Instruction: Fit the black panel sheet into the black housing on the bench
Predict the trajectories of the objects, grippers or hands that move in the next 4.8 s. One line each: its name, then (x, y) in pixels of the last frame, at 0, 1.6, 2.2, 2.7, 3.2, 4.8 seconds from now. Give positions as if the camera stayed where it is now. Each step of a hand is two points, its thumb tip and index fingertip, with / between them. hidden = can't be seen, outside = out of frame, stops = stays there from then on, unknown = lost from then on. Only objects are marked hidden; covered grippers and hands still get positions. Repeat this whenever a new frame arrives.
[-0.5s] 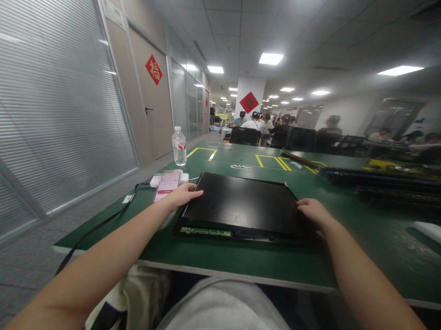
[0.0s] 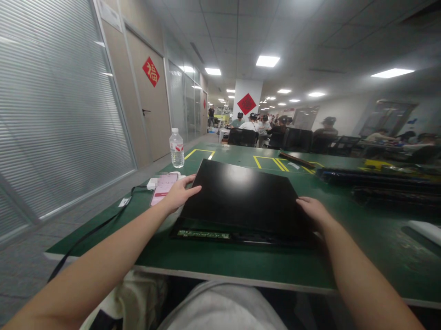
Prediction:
black panel sheet: (243, 196) (324, 188) (321, 191) hidden hidden hidden
left hand: (205, 188)/(204, 178) (208, 202)/(209, 193) (207, 213)/(209, 202) (206, 212)/(208, 202) (206, 213)/(209, 202) (202, 185)/(202, 182)
right hand: (296, 201)/(294, 200) (341, 192)/(352, 193) (335, 198)/(342, 197) unknown

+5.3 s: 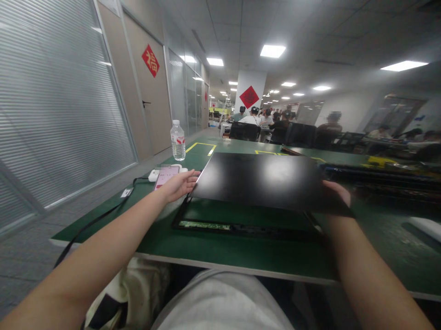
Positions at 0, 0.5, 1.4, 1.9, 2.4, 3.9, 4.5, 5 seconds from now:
black panel sheet: (265, 180) (242, 184) (239, 188) (242, 192) stops
left hand: (196, 171)/(201, 175) (194, 169)/(196, 167) (197, 174)/(196, 169) (204, 183)/(200, 177) (206, 189)/(205, 181) (203, 190)/(202, 180) stops

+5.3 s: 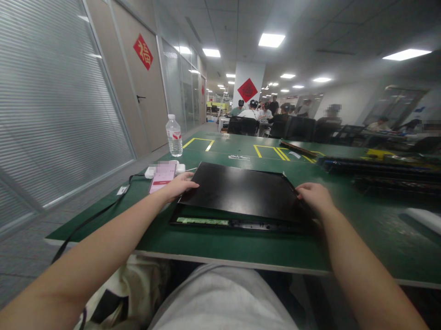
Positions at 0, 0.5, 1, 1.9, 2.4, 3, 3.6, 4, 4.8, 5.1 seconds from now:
left hand: (200, 187)/(199, 177) (201, 187)/(199, 177) (201, 187)/(198, 177) (203, 186)/(198, 181) (202, 191)/(196, 187) (202, 192)/(195, 188) (202, 192)/(201, 179) (199, 211)/(210, 192) (193, 216)/(212, 195) (195, 214)/(212, 195)

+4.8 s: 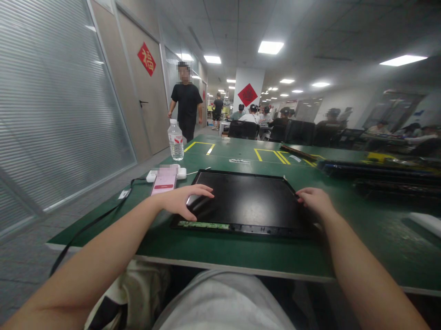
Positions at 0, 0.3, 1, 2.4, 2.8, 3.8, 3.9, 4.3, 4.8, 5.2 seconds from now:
left hand: (194, 220)/(213, 199) (196, 219)/(213, 198) (195, 191)/(198, 190) (195, 189)/(199, 185) (194, 188)/(197, 184) (188, 186)/(195, 181) (189, 186)/(195, 182) (191, 187)/(195, 181) (194, 189)/(200, 179) (198, 182)/(197, 174)

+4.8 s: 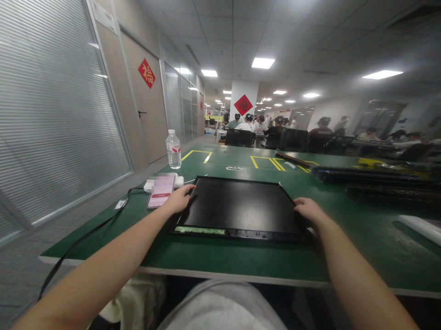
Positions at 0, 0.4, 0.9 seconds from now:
left hand: (191, 197)/(197, 187) (196, 190)/(194, 182) (200, 195)/(199, 186)

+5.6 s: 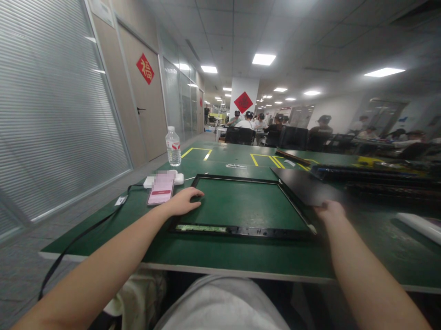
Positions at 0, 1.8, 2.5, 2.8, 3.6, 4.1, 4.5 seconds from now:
black panel sheet: (314, 188) (264, 180) (254, 184) (248, 181) (245, 188) stops
left hand: (203, 204)/(205, 198) (195, 181)/(196, 177) (198, 186)/(200, 179) (195, 182)/(196, 172) (200, 186)/(198, 177) (199, 192)/(196, 181) (200, 193)/(196, 181)
right hand: (321, 201)/(326, 194) (317, 186)/(321, 182) (312, 188)/(313, 185) (303, 189)/(302, 183) (291, 196)/(289, 196) (289, 196)/(288, 197) (288, 197)/(287, 196)

